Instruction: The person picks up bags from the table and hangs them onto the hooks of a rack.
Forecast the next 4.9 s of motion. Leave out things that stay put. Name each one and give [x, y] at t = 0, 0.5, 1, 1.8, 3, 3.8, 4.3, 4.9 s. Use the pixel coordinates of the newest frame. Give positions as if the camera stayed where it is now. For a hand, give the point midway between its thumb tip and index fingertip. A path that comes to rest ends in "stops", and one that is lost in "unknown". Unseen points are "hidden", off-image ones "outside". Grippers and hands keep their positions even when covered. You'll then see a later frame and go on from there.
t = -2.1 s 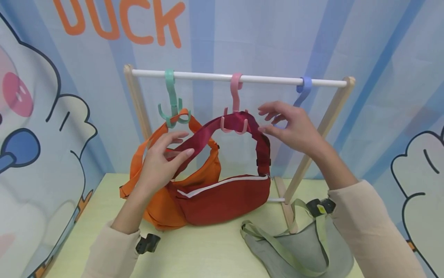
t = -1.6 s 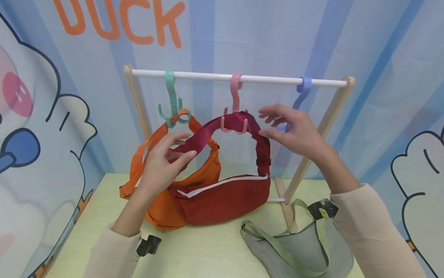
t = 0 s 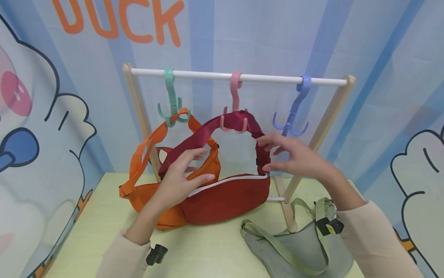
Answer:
left hand: [212, 162] [221, 175] [225, 186] [231, 201] [241, 218] [249, 221] [253, 224] [255, 224]
right hand: [257, 155] [264, 169] [271, 184] [279, 202] [292, 222] [293, 228] [297, 238] [293, 239]

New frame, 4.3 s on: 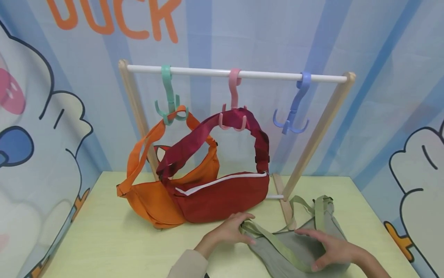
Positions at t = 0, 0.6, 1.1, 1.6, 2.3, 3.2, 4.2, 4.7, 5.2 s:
left hand: [252, 223] [254, 223] [252, 222] [254, 225] [252, 231] [252, 230] [252, 231] [255, 233] [258, 235]
right hand: [296, 236] [292, 236] [279, 234] [278, 235] [280, 233] [282, 235] [286, 232] [285, 228] [286, 225]

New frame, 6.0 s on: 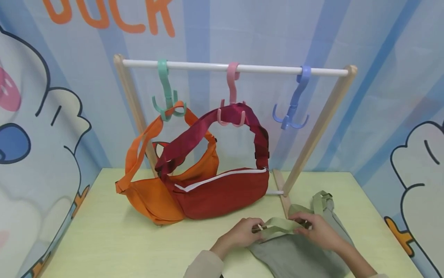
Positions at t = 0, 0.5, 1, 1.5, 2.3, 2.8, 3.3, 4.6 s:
gray-green sling bag: [301, 252] [299, 251] [296, 249] [296, 249] [294, 248] [290, 248] [285, 249] [284, 249]
left hand: [261, 226] [255, 216] [254, 209] [250, 207] [245, 197] [243, 193] [241, 191] [241, 186]
right hand: [284, 218] [290, 218] [295, 215] [300, 214] [304, 207] [305, 206] [306, 204] [311, 194]

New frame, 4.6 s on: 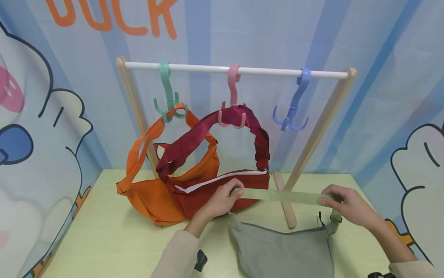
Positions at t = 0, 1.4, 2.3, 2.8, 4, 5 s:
gray-green sling bag: [284, 250] [281, 243] [280, 231] [281, 223] [282, 197] [281, 193]
left hand: [242, 187] [247, 174] [246, 167] [248, 165] [251, 154] [252, 148]
right hand: [311, 195] [320, 174] [324, 162] [327, 155] [332, 135] [334, 125]

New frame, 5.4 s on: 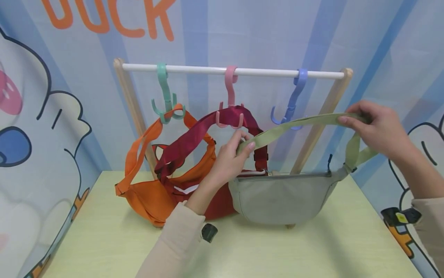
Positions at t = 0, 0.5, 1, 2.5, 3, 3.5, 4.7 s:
gray-green sling bag: [282, 198] [280, 190] [279, 192] [275, 193] [275, 195] [274, 199] [272, 199]
left hand: [250, 143] [251, 134] [248, 128] [244, 129] [244, 136] [246, 143] [242, 146]
right hand: [332, 120] [334, 113] [330, 112] [320, 115] [318, 118] [316, 123] [312, 133]

